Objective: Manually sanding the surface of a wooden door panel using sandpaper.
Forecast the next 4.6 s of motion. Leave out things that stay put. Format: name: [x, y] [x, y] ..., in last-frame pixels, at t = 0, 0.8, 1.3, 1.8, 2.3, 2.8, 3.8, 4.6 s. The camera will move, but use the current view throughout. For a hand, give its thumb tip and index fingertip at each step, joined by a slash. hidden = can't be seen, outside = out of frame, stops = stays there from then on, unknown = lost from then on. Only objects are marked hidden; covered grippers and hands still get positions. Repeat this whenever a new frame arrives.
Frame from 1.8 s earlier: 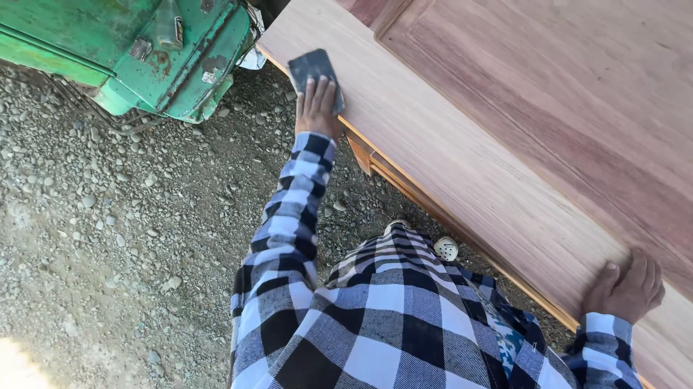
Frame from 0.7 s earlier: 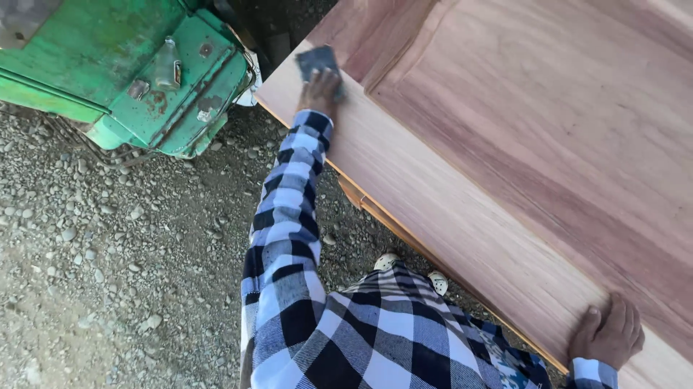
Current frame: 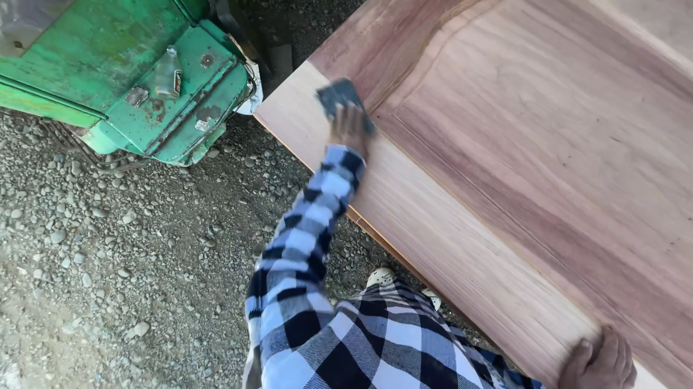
dark gray sandpaper pad: [343, 105] [299, 67] [424, 209] [360, 156] [305, 106] [326, 83] [391, 164] [323, 107]
left hand: [365, 136]/[358, 110] [328, 83]/[319, 65] [414, 229]/[425, 212] [356, 186]/[367, 160] [331, 138]/[331, 111] [342, 105]/[341, 85] [388, 193]/[399, 181] [347, 132]/[345, 109]
right hand: [586, 346]/[604, 340] [589, 345]/[605, 340] [590, 339]/[606, 334] [594, 342]/[611, 335] [591, 341]/[609, 334] [585, 340]/[604, 335] [583, 347]/[601, 336] [580, 364]/[609, 351]

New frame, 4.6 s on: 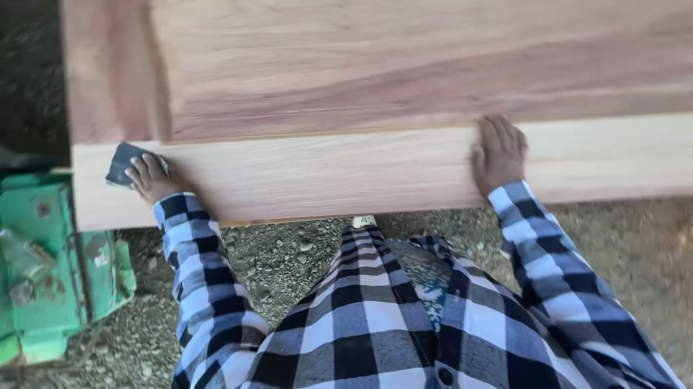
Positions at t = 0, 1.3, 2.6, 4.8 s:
dark gray sandpaper pad: [135, 168] [520, 170] [323, 108] [189, 118]
left hand: [179, 165]/[157, 151] [513, 196]/[525, 172] [353, 123]/[341, 99] [220, 140]/[197, 111]
right hand: [478, 148]/[485, 120] [541, 246]/[547, 232] [585, 272]/[582, 260] [490, 121]/[527, 104]

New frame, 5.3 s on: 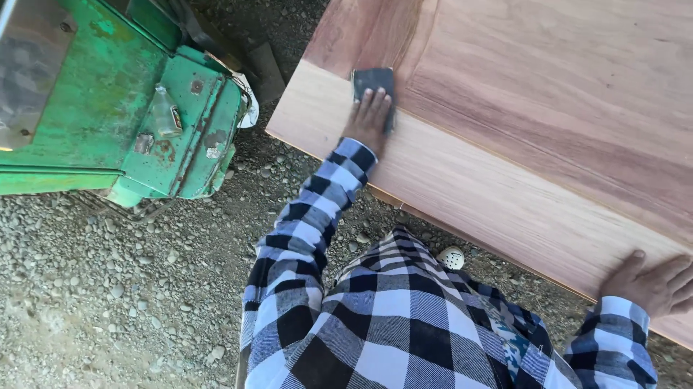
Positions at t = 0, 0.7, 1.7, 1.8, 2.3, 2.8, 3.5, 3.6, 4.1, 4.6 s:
dark gray sandpaper pad: [374, 96] [313, 70] [291, 96] [313, 106] [305, 125] [281, 117] [503, 184] [499, 191] [332, 130] [581, 223]
left hand: [374, 122]/[380, 90] [344, 89]/[330, 63] [319, 117]/[306, 92] [326, 153]/[331, 111] [332, 163]/[321, 125] [313, 136]/[294, 111] [493, 215]/[520, 191] [486, 212]/[511, 201] [344, 151]/[343, 133] [556, 248]/[589, 232]
right hand: [644, 252]/outside [642, 254]/[692, 261] [639, 251]/[692, 258] [639, 251]/[692, 258] [636, 256]/[687, 260] [638, 249]/[687, 256] [637, 254]/[688, 258] [632, 257]/[685, 259] [622, 257]/[667, 260] [643, 279]/[688, 273]

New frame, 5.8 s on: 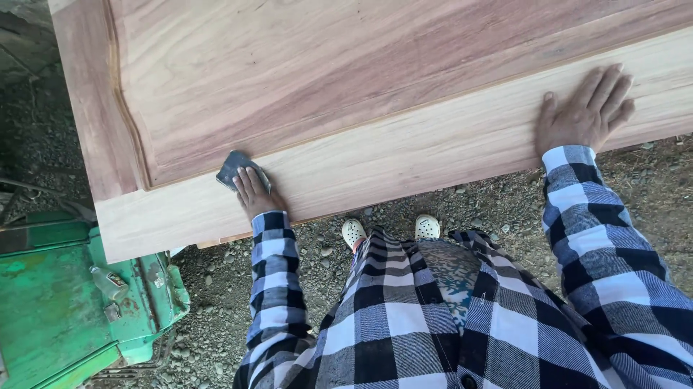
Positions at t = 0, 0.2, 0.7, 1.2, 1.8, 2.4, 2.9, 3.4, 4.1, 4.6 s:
dark gray sandpaper pad: [243, 175] [242, 175] [242, 172] [450, 132] [287, 149] [226, 199] [225, 194] [212, 203] [270, 177] [173, 200]
left hand: [270, 184]/[251, 165] [271, 173]/[244, 165] [267, 176]/[246, 160] [452, 158]/[456, 123] [315, 156]/[293, 141] [249, 205]/[230, 184] [259, 228]/[234, 187] [230, 226]/[220, 200] [279, 198]/[278, 180] [201, 202]/[179, 191]
right hand: [551, 93]/[605, 67] [550, 92]/[604, 67] [553, 93]/[607, 68] [561, 94]/[616, 71] [573, 98]/[610, 85] unknown

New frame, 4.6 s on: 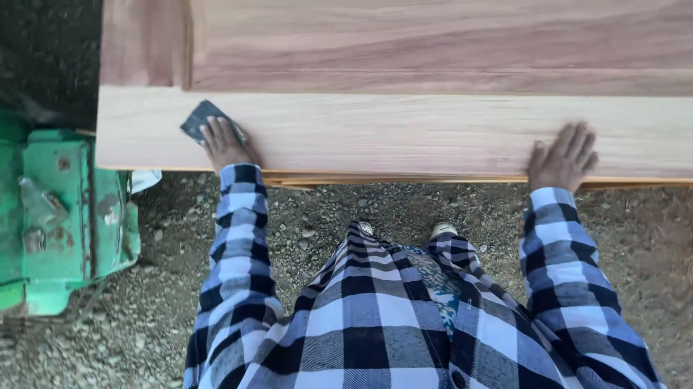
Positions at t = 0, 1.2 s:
dark gray sandpaper pad: [211, 125] [433, 99]
left hand: [243, 136]/[219, 117] [442, 122]/[447, 103]
right hand: [541, 141]/[576, 122] outside

